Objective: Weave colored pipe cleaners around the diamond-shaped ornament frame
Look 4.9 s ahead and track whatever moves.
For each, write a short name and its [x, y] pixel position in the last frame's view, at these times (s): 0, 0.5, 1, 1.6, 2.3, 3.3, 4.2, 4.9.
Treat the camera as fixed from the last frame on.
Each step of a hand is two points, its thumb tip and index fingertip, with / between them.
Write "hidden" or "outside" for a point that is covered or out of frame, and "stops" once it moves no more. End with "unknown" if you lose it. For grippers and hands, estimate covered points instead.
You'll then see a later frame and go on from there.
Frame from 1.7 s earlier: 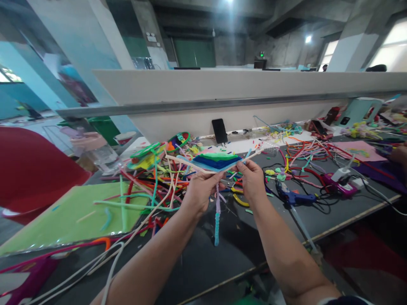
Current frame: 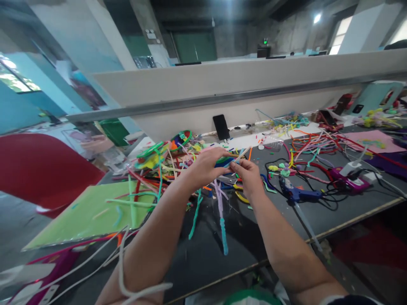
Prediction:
green and blue diamond-shaped pipe cleaner ornament: [223, 162] [205, 181] [202, 182] [197, 183] [202, 187] stops
cream white pipe cleaner: [229, 167] [215, 183] [211, 184] [203, 189] [213, 188] [212, 192] stops
left hand: [231, 171]/[232, 159] [226, 174]/[225, 167] [223, 171]/[224, 170] [212, 175]/[214, 175] [224, 176]/[220, 178] [223, 173]/[222, 179] [219, 171]/[216, 176] [221, 174]/[219, 179]
right hand: [231, 164]/[230, 168] [233, 160]/[228, 166] [236, 160]/[230, 165] [234, 162]/[229, 166] [227, 168]/[227, 173] [223, 170]/[227, 176] [240, 157]/[236, 165] [231, 166]/[227, 166]

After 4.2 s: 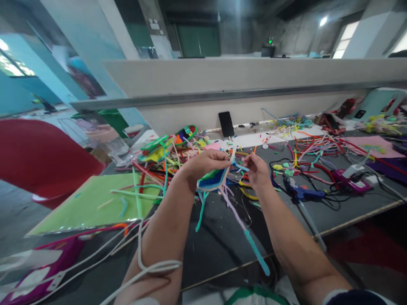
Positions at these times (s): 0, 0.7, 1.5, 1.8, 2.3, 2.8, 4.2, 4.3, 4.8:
left hand: [234, 165]/[229, 171] [235, 168]/[232, 174] [239, 170]/[235, 175] [240, 173]/[237, 177] [240, 171]/[240, 172] [237, 169]/[238, 170] [234, 178]/[233, 179] [233, 174]/[232, 176] [235, 165]/[235, 168]
right hand: [252, 153]/[247, 161] [245, 161]/[240, 161] [246, 162]/[245, 159] [245, 161]/[244, 161] [244, 160]/[244, 160] [244, 159]/[244, 158] [240, 168]/[241, 168] [239, 169]/[241, 169] [233, 175]/[235, 177]

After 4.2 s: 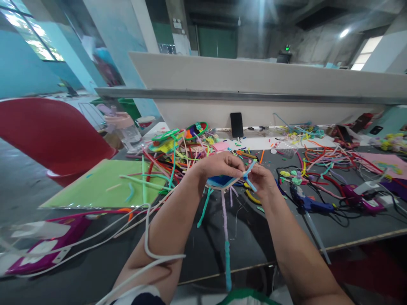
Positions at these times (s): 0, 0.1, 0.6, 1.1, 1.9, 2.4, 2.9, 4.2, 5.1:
cream white pipe cleaner: [226, 186] [226, 185] [230, 179] [227, 177] [229, 179] [227, 180] [230, 183] [230, 179] [232, 184]
left hand: [244, 178]/[242, 180] [244, 174]/[242, 176] [245, 165]/[245, 169] [243, 161]/[240, 166] [244, 163]/[242, 167] [244, 164]/[242, 166] [244, 167]/[244, 162] [244, 162]/[242, 162] [246, 167]/[243, 165]
right hand: [249, 169]/[250, 169] [248, 170]/[250, 170] [242, 175]/[243, 178] [248, 166]/[247, 164] [246, 166]/[245, 170] [244, 167]/[243, 171] [245, 165]/[244, 174] [241, 178]/[243, 179] [251, 162]/[249, 166]

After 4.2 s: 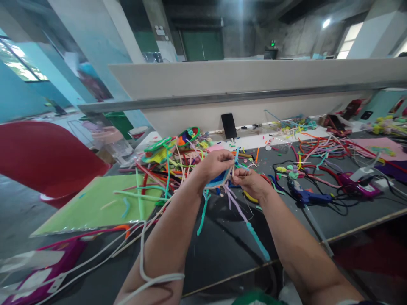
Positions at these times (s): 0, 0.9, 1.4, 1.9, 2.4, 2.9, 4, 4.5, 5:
left hand: [236, 163]/[234, 163] [238, 168]/[235, 167] [235, 164]/[232, 164] [232, 162]/[229, 164] [235, 162]/[229, 167] [237, 166]/[233, 169] [240, 173]/[233, 175] [239, 178]/[235, 180] [237, 172]/[235, 172]
right hand: [233, 180]/[236, 181] [243, 163]/[241, 167] [274, 301]/[258, 300] [263, 284]/[243, 270] [242, 165]/[240, 173] [241, 167]/[240, 175] [241, 169]/[239, 167] [241, 170]/[244, 174] [238, 171]/[238, 172]

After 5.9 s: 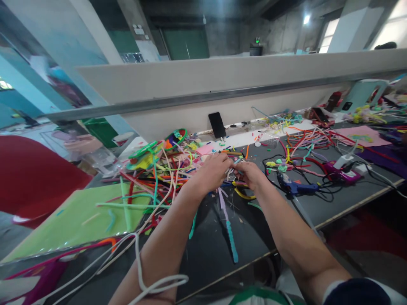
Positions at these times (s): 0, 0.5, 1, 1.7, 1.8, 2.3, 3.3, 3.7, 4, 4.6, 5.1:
green and blue diamond-shaped pipe cleaner ornament: [218, 178] [215, 181] [215, 179] [208, 181] [209, 182] [215, 175] [226, 149] [226, 169] [231, 175] [230, 179] [235, 176]
cream white pipe cleaner: hidden hidden hidden [215, 184] [216, 184] [218, 181] [224, 157] [217, 175] [222, 177] [221, 181] [227, 179]
left hand: [226, 173]/[232, 169] [229, 167]/[231, 171] [230, 164]/[229, 166] [225, 169]/[224, 166] [225, 169]/[225, 167] [225, 162]/[225, 155] [223, 153]/[222, 160] [218, 167]/[208, 172] [225, 170]/[221, 175] [225, 164]/[223, 170] [227, 174]/[226, 172]
right hand: [232, 165]/[235, 167] [228, 171]/[232, 172] [228, 170]/[231, 173] [226, 169]/[228, 173] [226, 169]/[228, 173] [231, 164]/[234, 168] [245, 154]/[246, 157] [248, 154]/[239, 152] [232, 166]/[229, 162] [231, 170]/[228, 158] [234, 167]/[231, 154]

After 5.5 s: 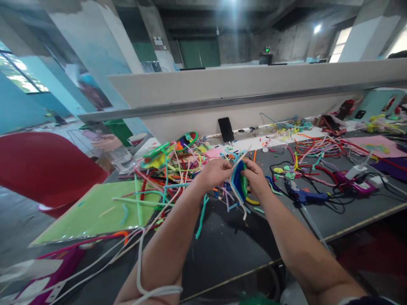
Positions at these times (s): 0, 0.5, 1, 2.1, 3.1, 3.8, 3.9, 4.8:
cream white pipe cleaner: [231, 182] [236, 181] [238, 183] [237, 183] [235, 183] [238, 184] [237, 184] [242, 194]
left hand: [233, 172]/[232, 176] [234, 169]/[236, 172] [236, 169]/[235, 176] [236, 169]/[238, 172] [237, 167]/[237, 170] [237, 169]/[236, 168] [238, 169]/[236, 167] [246, 165]/[246, 159]
right hand: [242, 173]/[237, 162] [244, 171]/[241, 162] [242, 166]/[241, 164] [244, 163]/[244, 164] [241, 165]/[242, 166] stops

